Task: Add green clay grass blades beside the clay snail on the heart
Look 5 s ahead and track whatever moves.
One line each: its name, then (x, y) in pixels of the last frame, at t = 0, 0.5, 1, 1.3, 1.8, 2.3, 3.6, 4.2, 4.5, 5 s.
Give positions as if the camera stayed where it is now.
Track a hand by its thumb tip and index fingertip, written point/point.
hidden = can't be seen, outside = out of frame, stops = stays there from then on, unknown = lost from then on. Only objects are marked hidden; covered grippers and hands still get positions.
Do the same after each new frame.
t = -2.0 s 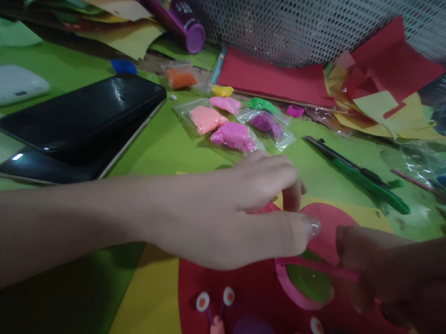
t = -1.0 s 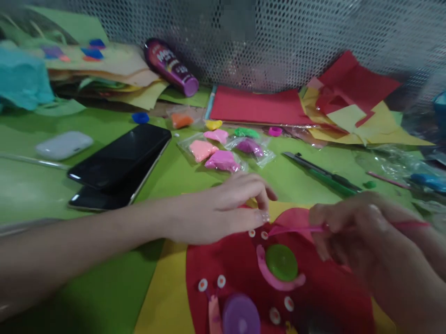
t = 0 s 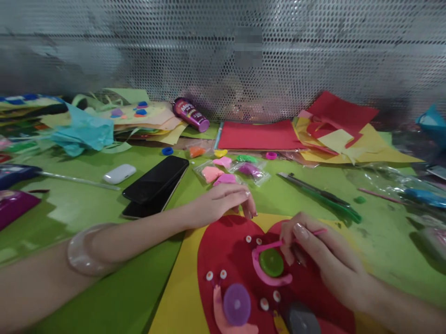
pink plastic sculpting tool: (280, 244) (291, 222) (301, 208) (290, 211) (283, 217) (283, 218) (283, 218) (284, 219) (285, 217) (290, 217)
left hand: (258, 194)/(253, 212) (253, 193)/(244, 210) (249, 199)/(243, 219) (248, 203)/(240, 222) (247, 202)/(242, 219) (246, 204)/(242, 220) (250, 223)/(250, 236) (249, 227)/(255, 239) stops
right hand: (292, 224)/(286, 252) (296, 203)/(292, 227) (304, 184)/(307, 201) (291, 193)/(289, 211) (285, 203)/(281, 225) (284, 200)/(283, 224) (284, 201)/(281, 224) (287, 204)/(284, 229) (285, 202)/(282, 225) (291, 206)/(288, 220)

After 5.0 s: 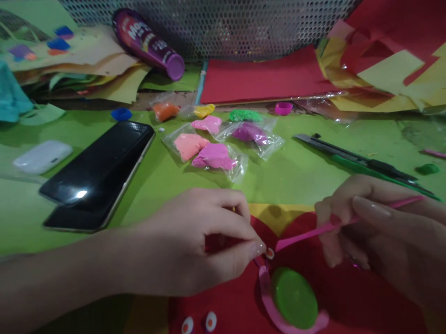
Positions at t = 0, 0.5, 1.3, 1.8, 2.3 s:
pink plastic sculpting tool: (340, 224) (336, 237) (338, 237) (335, 231) (331, 217)
left hand: (256, 242)/(263, 255) (257, 243)/(260, 259) (259, 242)/(261, 258) (258, 242)/(258, 260) (255, 242)/(254, 261)
right hand: (341, 201)/(335, 230) (332, 208)/(326, 244) (349, 205)/(336, 224) (346, 207)/(337, 222) (334, 207)/(329, 220)

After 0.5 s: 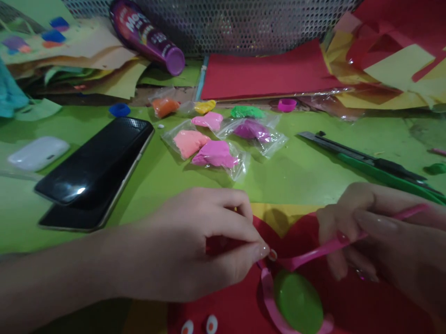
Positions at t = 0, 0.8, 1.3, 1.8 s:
pink plastic sculpting tool: (345, 240) (346, 241) (342, 233) (338, 219)
right hand: (341, 209)/(334, 247) (360, 207)/(344, 226) (355, 208)/(344, 224) (342, 208)/(335, 222)

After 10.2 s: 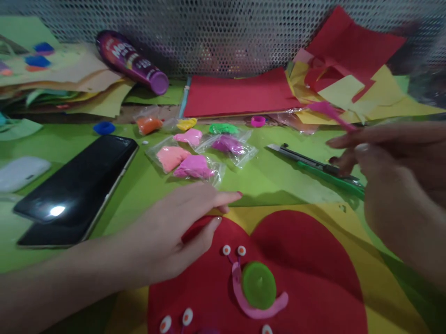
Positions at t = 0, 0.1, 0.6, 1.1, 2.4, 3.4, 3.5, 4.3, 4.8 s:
pink plastic sculpting tool: hidden (326, 142) (320, 150) (288, 161) (327, 184) stops
bag of green clay: (223, 129) (223, 129) (223, 129) (223, 129) (223, 129) (195, 154) (202, 160) (202, 164) (211, 152)
black smartphone with rounded dark edges: (78, 178) (78, 178) (78, 178) (78, 178) (78, 178) (78, 178) (78, 178) (54, 174) (45, 165)
left hand: (210, 218)/(241, 199) (208, 220)/(244, 205) (202, 234)/(257, 218) (209, 219)/(252, 214) (214, 177)/(213, 157) (224, 193)/(220, 196) (227, 198)/(217, 203) (88, 150)/(81, 144) (89, 119)/(80, 109)

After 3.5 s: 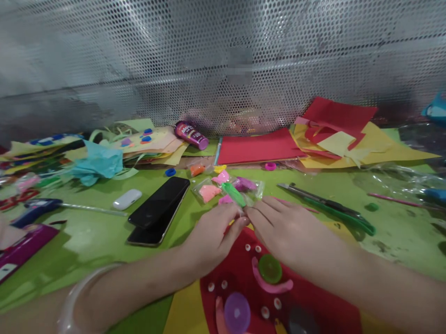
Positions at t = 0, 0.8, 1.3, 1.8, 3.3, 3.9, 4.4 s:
bag of green clay: (234, 194) (235, 196) (239, 189) (241, 193) (233, 210) (229, 225) (225, 225)
black smartphone with rounded dark edges: (160, 202) (141, 202) (144, 196) stops
left hand: (248, 220)/(241, 225) (160, 187)/(155, 184) (168, 170)/(163, 165) (247, 217)/(248, 222) (232, 215)/(225, 219) (247, 223)/(239, 203) (245, 216)/(243, 197)
right hand: (264, 219)/(250, 219) (266, 207)/(260, 215) (264, 189)/(264, 194) (271, 225)/(246, 215) (255, 203)/(234, 206) (254, 217)/(240, 231) (249, 213)/(244, 232)

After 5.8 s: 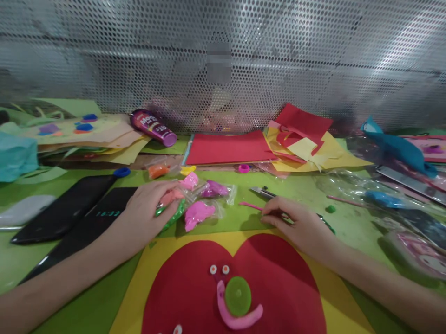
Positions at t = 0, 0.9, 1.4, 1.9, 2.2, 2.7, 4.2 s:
pink plastic sculpting tool: (265, 211) (259, 209) (255, 208) stops
right hand: (266, 215)/(263, 216) (260, 229)/(249, 208) (277, 226)/(256, 199) (278, 238)/(257, 209) (279, 240)/(259, 209) (271, 223)/(255, 188) (266, 227)/(242, 213)

